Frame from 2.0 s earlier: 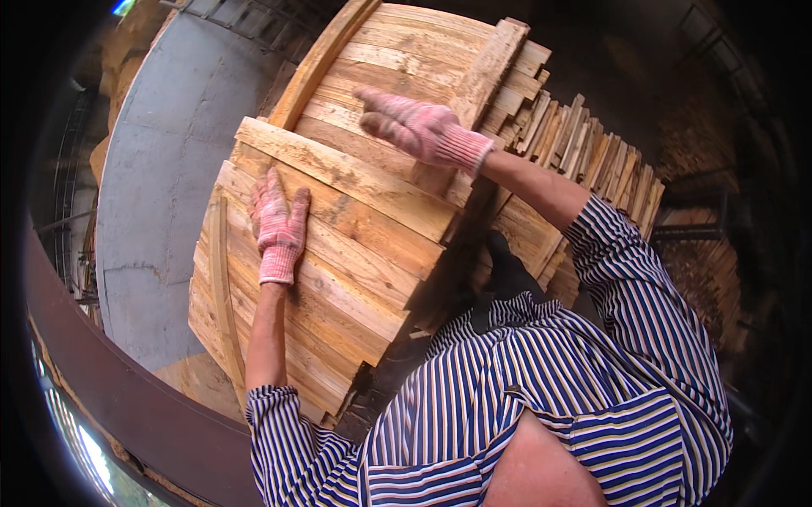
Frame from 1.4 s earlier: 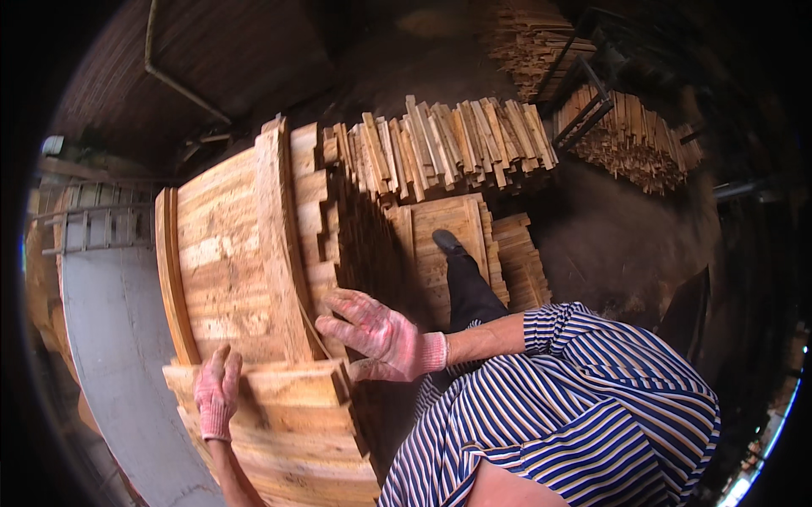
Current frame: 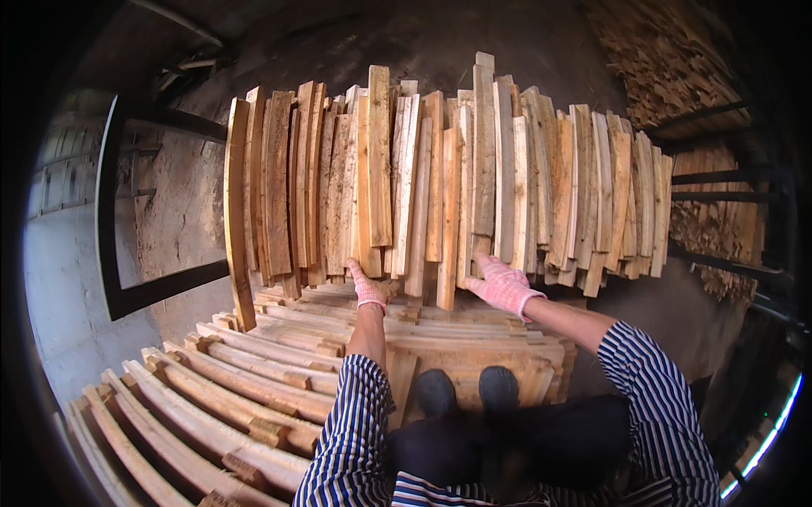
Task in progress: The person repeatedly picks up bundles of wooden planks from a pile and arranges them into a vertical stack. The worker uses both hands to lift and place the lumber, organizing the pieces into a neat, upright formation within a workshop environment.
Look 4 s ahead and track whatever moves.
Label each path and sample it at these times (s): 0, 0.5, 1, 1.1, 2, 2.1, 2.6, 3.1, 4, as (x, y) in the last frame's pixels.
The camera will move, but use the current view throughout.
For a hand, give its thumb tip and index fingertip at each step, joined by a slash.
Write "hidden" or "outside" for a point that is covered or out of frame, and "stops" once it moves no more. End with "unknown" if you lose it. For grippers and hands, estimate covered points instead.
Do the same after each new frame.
bundle of wide wooden planks: (377, 171) (397, 171) (435, 202) (445, 230) (481, 230) (540, 221) hidden hidden hidden
left hand: (345, 257)/(367, 268) (398, 256)/(406, 255) (451, 252)/(453, 247) (447, 273)/(455, 267) (538, 460)/(465, 338) outside/(489, 458) unknown
right hand: (467, 282)/(478, 253) (416, 215)/(432, 213) (458, 246)/(461, 256) (485, 246)/(474, 264) (578, 262)/(504, 258) (622, 318)/(524, 298) unknown

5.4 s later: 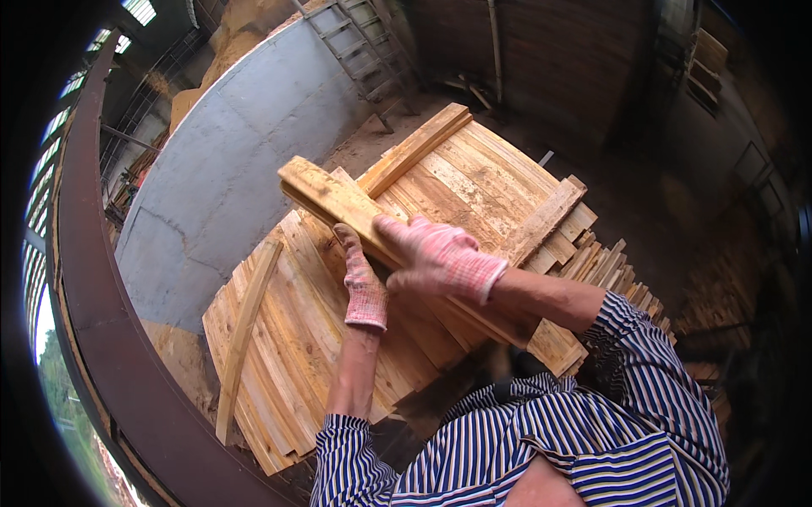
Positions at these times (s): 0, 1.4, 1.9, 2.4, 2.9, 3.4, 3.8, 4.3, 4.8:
bundle of wide wooden planks: (400, 250) (439, 237) (445, 240) (445, 240) hidden hidden hidden hidden hidden
bundle of narrow pale wooden planks: hidden hidden hidden hidden (600, 262) (600, 262) (600, 272) (610, 283) (601, 275)
left hand: (371, 249)/(338, 228) (431, 147)/(404, 128) (446, 144)/(434, 124) (429, 132)/(421, 116) (615, 176)/(605, 168) (557, 315)/(553, 306) (567, 316)/(567, 319) (561, 315)/(553, 306) (571, 310)/(566, 301)
right hand: (400, 275)/(389, 217) (421, 232)/(431, 204) (421, 230)/(428, 194) (580, 273)/(591, 252) (602, 314)/(605, 317) (595, 319)/(594, 323) (572, 304)/(579, 311) (586, 310)/(594, 317) (581, 302)/(584, 304)

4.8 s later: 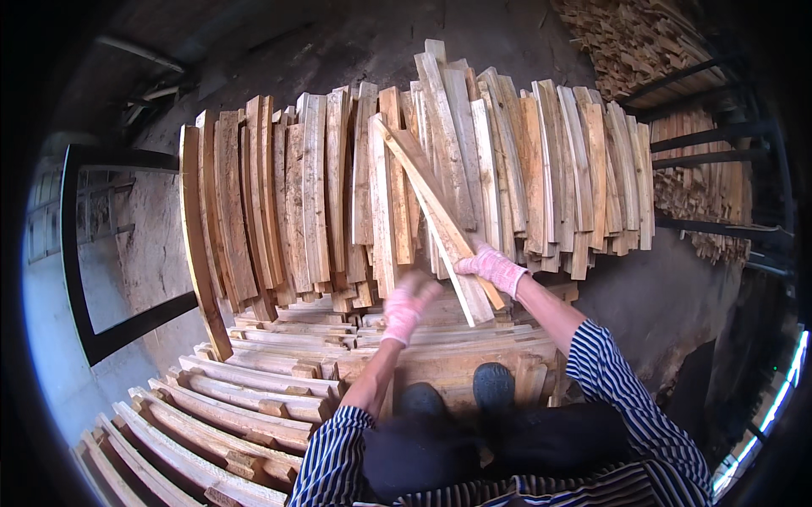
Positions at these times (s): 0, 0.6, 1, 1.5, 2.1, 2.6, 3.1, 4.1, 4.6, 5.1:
bundle of narrow pale wooden planks: (438, 218) (431, 203) (412, 220) (382, 220) (341, 193) (355, 194) (407, 206) (494, 318) (575, 419) hidden
left hand: (448, 293)/(423, 275) (388, 261)/(368, 242) (433, 264)/(433, 257) (413, 280)/(387, 256) (329, 256)/(315, 262) (379, 236)/(367, 248) (357, 261)/(379, 264) (436, 313)/(442, 309) (487, 362)/(474, 347) unknown
right hand: (453, 268)/(464, 241) (453, 262)/(470, 231) (458, 236)/(450, 243) (412, 277)/(425, 241) (331, 248)/(344, 252) (392, 229)/(390, 230) (407, 276)/(397, 278) (439, 360)/(433, 352) (514, 446)/(490, 395) unknown

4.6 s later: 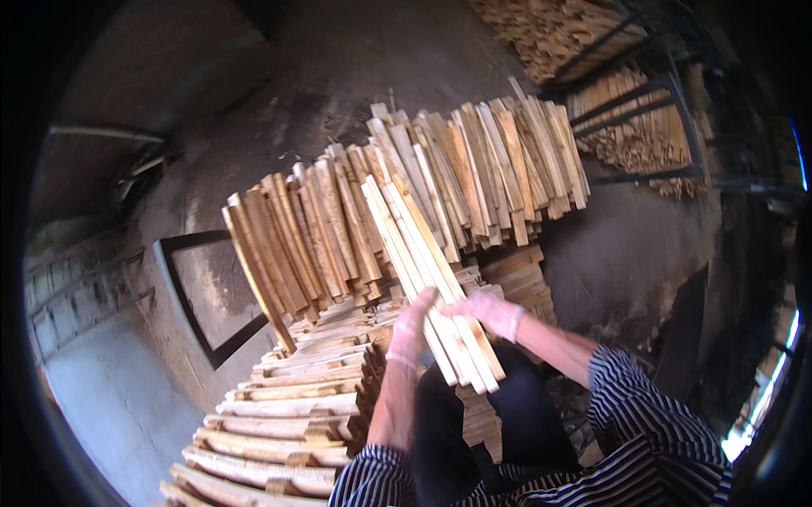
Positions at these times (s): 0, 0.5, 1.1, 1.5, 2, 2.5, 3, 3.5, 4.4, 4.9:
bundle of narrow pale wooden planks: (429, 281) (307, 353) hidden hidden hidden hidden hidden hidden hidden hidden
left hand: (430, 287)/(431, 286) (307, 381)/(320, 348) unknown
right hand: (442, 313)/(437, 302) (462, 477)/(453, 363) unknown

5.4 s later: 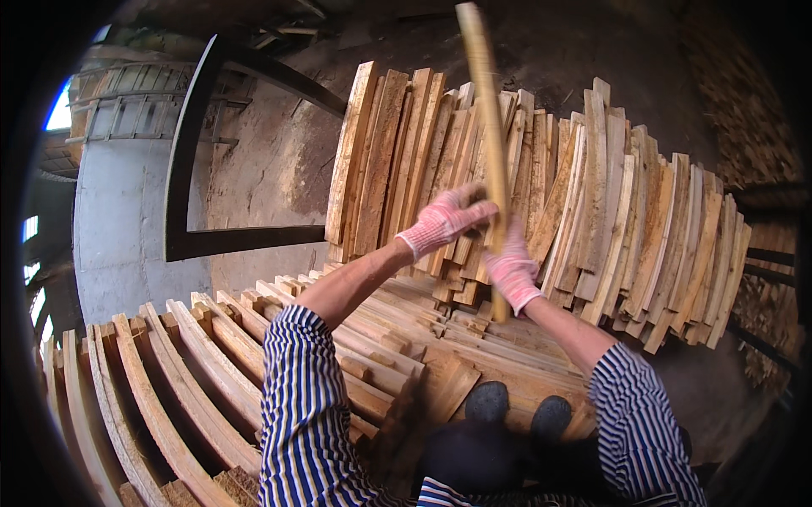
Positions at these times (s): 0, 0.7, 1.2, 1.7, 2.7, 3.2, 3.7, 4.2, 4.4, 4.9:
long yellowish wooden plank: (491, 158) (556, 170) (556, 170) (556, 170) hidden hidden hidden hidden hidden hidden
bundle of brown wooden planks: (378, 162) (422, 160) (437, 187) (498, 201) hidden hidden hidden hidden hidden hidden
left hand: (492, 204)/(484, 189) (415, 179)/(421, 193) (436, 199)/(435, 202) (472, 226)/(495, 221) outside/(618, 423) unknown
right hand: (489, 250)/(506, 210) (486, 208)/(474, 210) (476, 242)/(463, 248) (532, 266)/(545, 247) (724, 456)/(697, 372) unknown

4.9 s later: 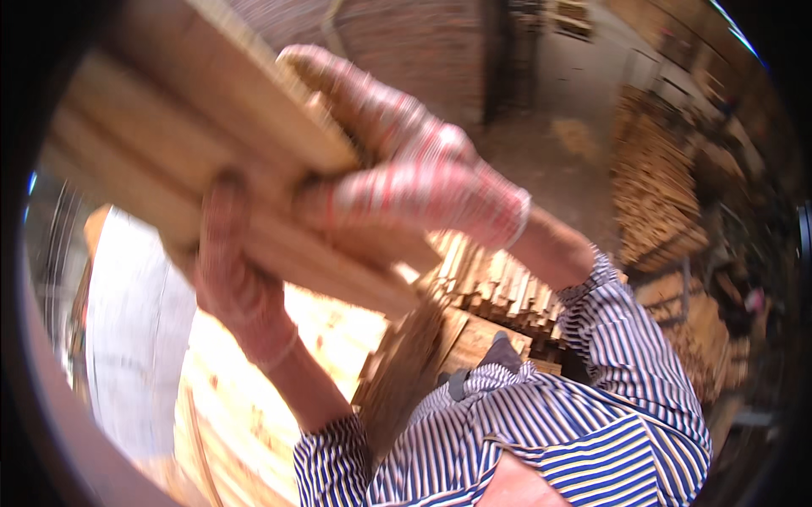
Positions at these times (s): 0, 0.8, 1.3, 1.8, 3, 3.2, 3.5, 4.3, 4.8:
bundle of brown wooden planks: (235, 158) (136, 260) (282, 356) (289, 349) (312, 309) (308, 292) (325, 245) (336, 250) (336, 250)
single pale wooden plank: hidden hidden hidden hidden hidden hidden (304, 312) (392, 240) (406, 323)
left hand: (207, 210)/(203, 181) (210, 306)/(202, 289) (224, 367)/(235, 340) (237, 355)/(250, 330) (262, 297)/(259, 286) (255, 296)/(239, 278) (242, 271)/(267, 266) (336, 169)/(347, 156) (367, 208)/(365, 202)
right hand: (312, 209)/(288, 70) (224, 369)/(198, 290) (299, 360)/(278, 305) (319, 284)/(304, 249) (323, 251)/(321, 239) (273, 306)/(274, 262) (322, 237)/(311, 205) (362, 228)/(373, 169) (391, 319)/(434, 298)

